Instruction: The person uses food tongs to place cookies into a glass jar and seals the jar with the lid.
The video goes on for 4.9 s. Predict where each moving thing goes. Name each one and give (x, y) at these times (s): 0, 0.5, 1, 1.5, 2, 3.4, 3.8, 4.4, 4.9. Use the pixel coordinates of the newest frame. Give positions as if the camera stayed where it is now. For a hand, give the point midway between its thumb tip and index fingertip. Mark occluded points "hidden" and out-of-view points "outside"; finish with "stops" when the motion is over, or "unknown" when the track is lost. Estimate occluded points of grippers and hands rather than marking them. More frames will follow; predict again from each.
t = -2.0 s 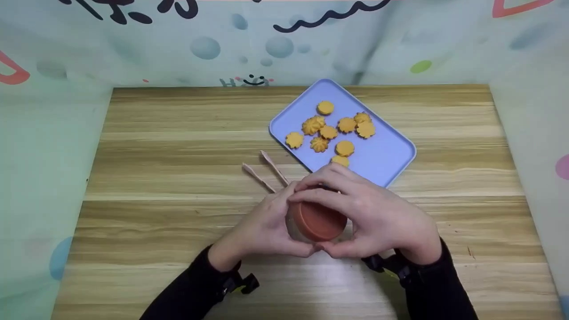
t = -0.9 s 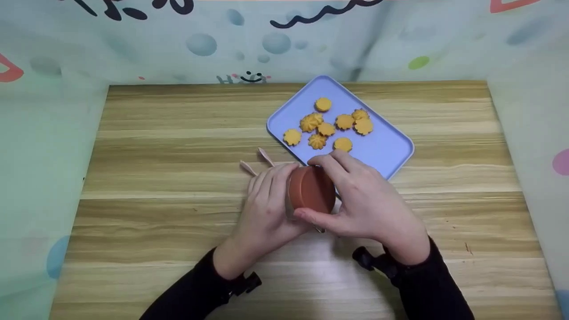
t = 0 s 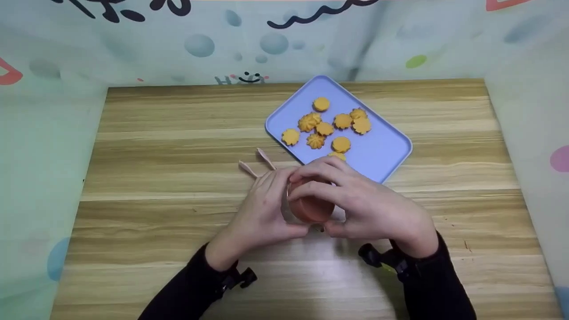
clear glass jar: (297, 204) (294, 195) (294, 191) (295, 195) (297, 199) (299, 192) (299, 193) (292, 189) (255, 178)
red-brown jar lid: (311, 199) (308, 188) (308, 185) (310, 190) (312, 193) (418, 119) stops
left hand: (306, 192) (304, 183) (301, 178) (303, 181) (307, 188) (302, 186) (302, 187) (296, 181) (262, 168)
right hand: (307, 204) (300, 177) (301, 176) (298, 185) (306, 194) (415, 106) (414, 106) (399, 101) (308, 166)

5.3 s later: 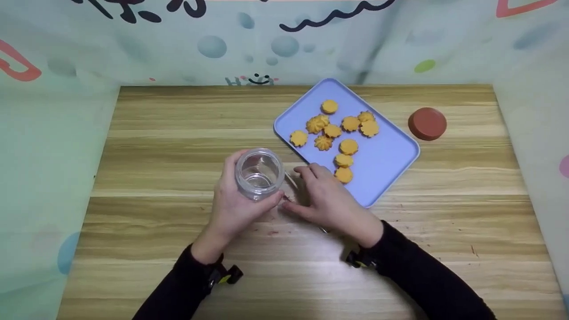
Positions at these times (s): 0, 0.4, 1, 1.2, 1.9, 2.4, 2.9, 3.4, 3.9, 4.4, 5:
clear glass jar: (259, 176) (258, 176) (271, 180) (282, 183) (294, 185) stops
pink-tipped food tongs: (290, 190) (287, 188) (328, 149) (346, 139) (372, 128) (376, 135) (378, 141) (378, 148) stops
left hand: (266, 166) (265, 166) (280, 171) (289, 175) (300, 178) (302, 182) stops
right hand: (287, 182) (284, 179) (328, 143) (350, 135) (381, 133) (387, 139) (389, 144) (388, 149) stops

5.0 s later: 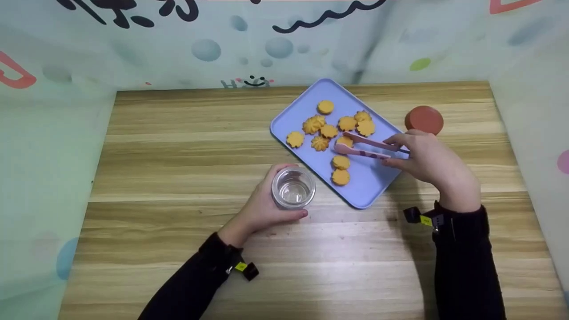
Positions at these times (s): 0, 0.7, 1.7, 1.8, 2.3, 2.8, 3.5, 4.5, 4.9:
pink-tipped food tongs: (373, 148) (350, 157) (330, 182) (330, 183) (330, 183) (331, 182) (354, 154) (370, 160) (371, 161)
yellow flower-shaped cookie: (344, 143) (311, 152) (292, 185) (292, 186) (291, 185) (291, 195) stops
right hand: (382, 150) (365, 158) (341, 179) (341, 179) (340, 179) (342, 178) (368, 154) (383, 161) (382, 161)

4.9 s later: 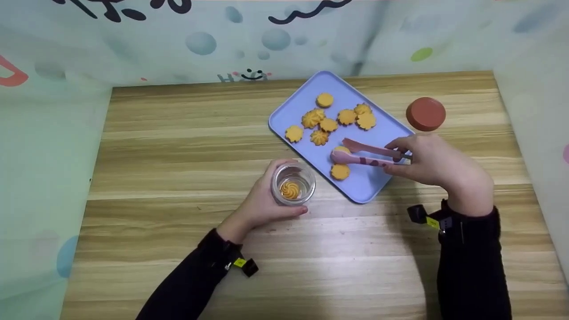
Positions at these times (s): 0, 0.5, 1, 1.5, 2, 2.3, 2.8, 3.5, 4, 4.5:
pink-tipped food tongs: (371, 155) (369, 150) (365, 146) (350, 157) (334, 175) (331, 177) (330, 178) (330, 178) (333, 169) (363, 125)
yellow flower-shaped cookie: (340, 154) (342, 147) (337, 141) (312, 154) (294, 177) (293, 180) stops
right hand: (382, 155) (381, 150) (380, 146) (365, 156) (346, 172) (343, 174) (342, 175) (342, 174) (345, 166) (373, 128)

